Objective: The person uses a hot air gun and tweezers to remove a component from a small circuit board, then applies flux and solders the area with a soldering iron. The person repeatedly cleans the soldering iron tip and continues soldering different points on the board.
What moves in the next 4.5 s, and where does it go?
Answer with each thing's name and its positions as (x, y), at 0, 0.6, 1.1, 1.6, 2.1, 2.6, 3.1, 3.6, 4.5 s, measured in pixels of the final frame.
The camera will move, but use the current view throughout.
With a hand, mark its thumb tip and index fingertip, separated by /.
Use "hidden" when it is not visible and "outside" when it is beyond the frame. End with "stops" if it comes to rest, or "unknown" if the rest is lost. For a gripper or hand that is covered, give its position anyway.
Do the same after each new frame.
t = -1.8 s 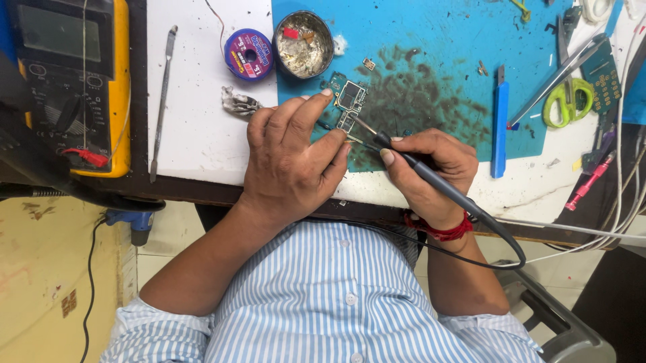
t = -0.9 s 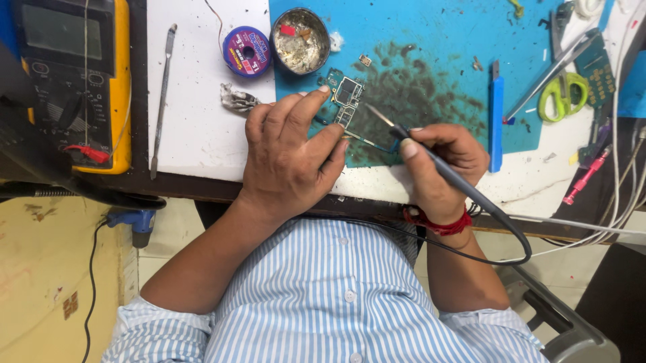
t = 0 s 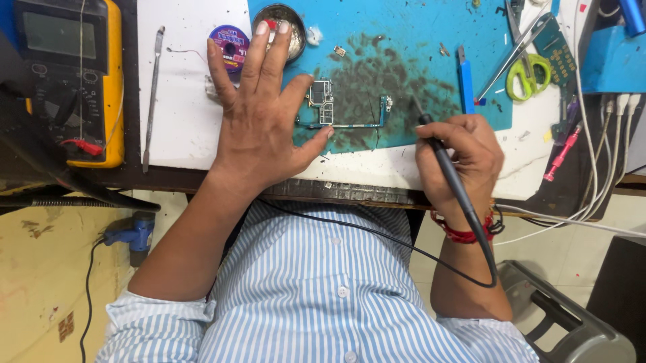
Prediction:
soldering iron: (450, 175) (405, 174) (389, 179) stops
right hand: (426, 142)/(426, 130) (372, 146)/(385, 136) (358, 152)/(372, 143) stops

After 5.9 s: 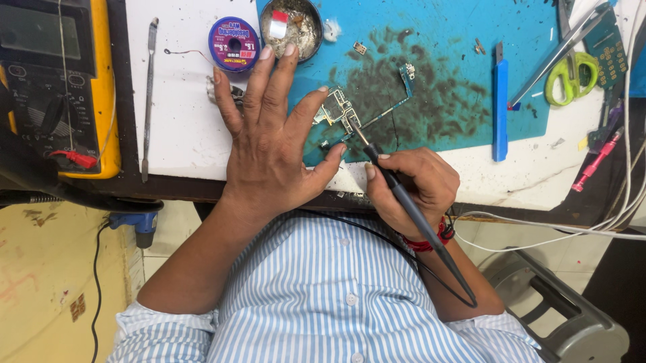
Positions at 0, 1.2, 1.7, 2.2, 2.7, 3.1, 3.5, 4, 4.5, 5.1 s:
soldering iron: (407, 203) (405, 200) (406, 201) (408, 202) (409, 202) (424, 199) (435, 190) (424, 188) stops
left hand: (344, 148)/(322, 96) (343, 148)/(323, 95) (343, 148)/(323, 96) (344, 148)/(325, 98) (343, 148)/(324, 97) (324, 143)/(325, 95) (327, 138)/(321, 117) (336, 153)/(325, 141) stops
right hand: (370, 165)/(384, 158) (371, 165)/(383, 156) (372, 164)/(386, 157) (372, 166)/(386, 158) (373, 167)/(386, 159) (394, 164)/(413, 153) (394, 153)/(406, 146) (382, 157)/(391, 151) stops

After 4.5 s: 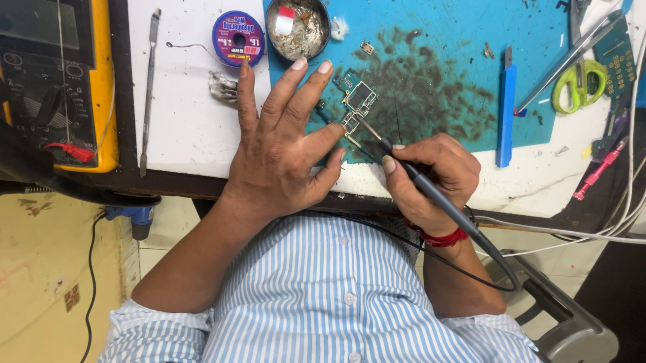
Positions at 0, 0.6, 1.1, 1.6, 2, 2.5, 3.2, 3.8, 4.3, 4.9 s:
soldering iron: (431, 192) (431, 192) (432, 191) (432, 192) (431, 191) (437, 190) (455, 181) (450, 188) (447, 191) (443, 191)
small circuit board: (357, 106) (359, 107) (359, 107) (360, 106) (360, 106) (360, 106) (365, 119) stops
right hand: (390, 159)/(400, 153) (388, 160)/(400, 153) (390, 158)/(400, 152) (391, 159)/(400, 152) (391, 159)/(400, 152) (399, 155)/(411, 148) (414, 155)/(426, 146) (400, 152)/(410, 147) (396, 155)/(406, 150) (394, 155)/(405, 150)

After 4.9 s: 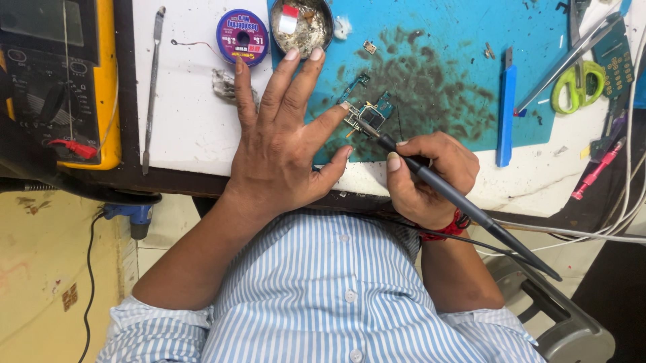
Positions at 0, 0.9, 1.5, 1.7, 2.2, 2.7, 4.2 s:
small circuit board: (365, 118) (366, 118) (366, 117) (366, 117) (367, 117) (365, 117) (355, 102)
left hand: (349, 151)/(341, 115) (350, 150)/(341, 115) (350, 150)/(341, 115) (350, 150)/(340, 115) (350, 150)/(341, 115) (350, 150)/(341, 115) (347, 145)/(333, 125)

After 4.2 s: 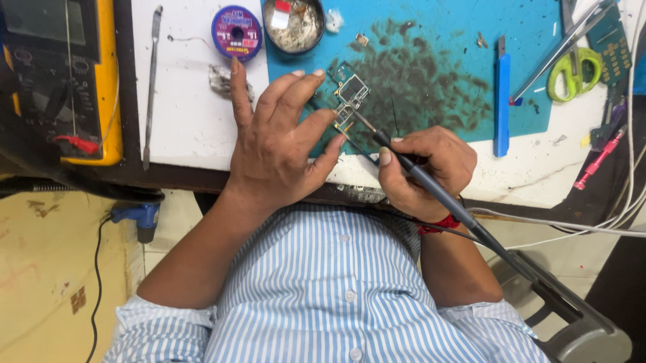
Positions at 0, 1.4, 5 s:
left hand: (343, 141)/(328, 121) (345, 141)/(330, 122) (259, 181)/(243, 170)
right hand: (384, 149)/(400, 146) (381, 147)/(397, 145) (276, 4)/(285, 4)

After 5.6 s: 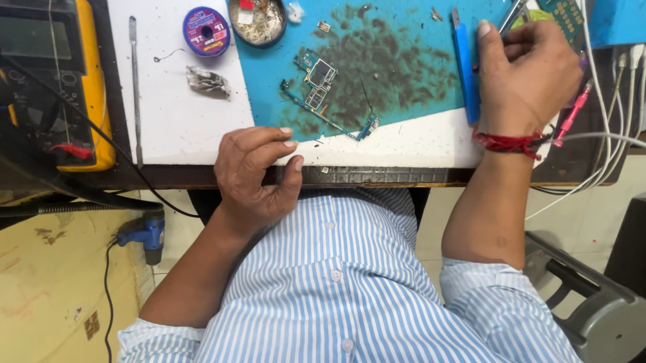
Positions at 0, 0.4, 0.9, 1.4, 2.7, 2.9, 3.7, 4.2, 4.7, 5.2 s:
metal tweezers: (511, 18) (479, 52) (438, 97) (433, 102) (374, 112) (367, 118) (365, 120) (384, 125) (386, 117) (381, 127)
tiny electronic component: (376, 76) (376, 76) (376, 76) (373, 76) (317, 85) hidden hidden hidden hidden hidden
left hand: (301, 155)/(289, 146) (301, 154)/(293, 145) (308, 154)/(300, 147) (307, 156)/(301, 149) (322, 126)/(307, 102) (322, 123)/(305, 101) (322, 124)/(306, 103) (322, 129)/(311, 103) (327, 130)/(304, 128) (321, 127)/(305, 121)
right hand: (489, 30)/(514, 38) (596, 38)/(596, 28) (422, 97)/(431, 79) (418, 97)/(425, 85) (362, 112)/(367, 103) (353, 118)/(359, 110) (353, 117)/(355, 107) (367, 120)/(371, 113) (379, 124)/(386, 109) (364, 131)/(370, 121)

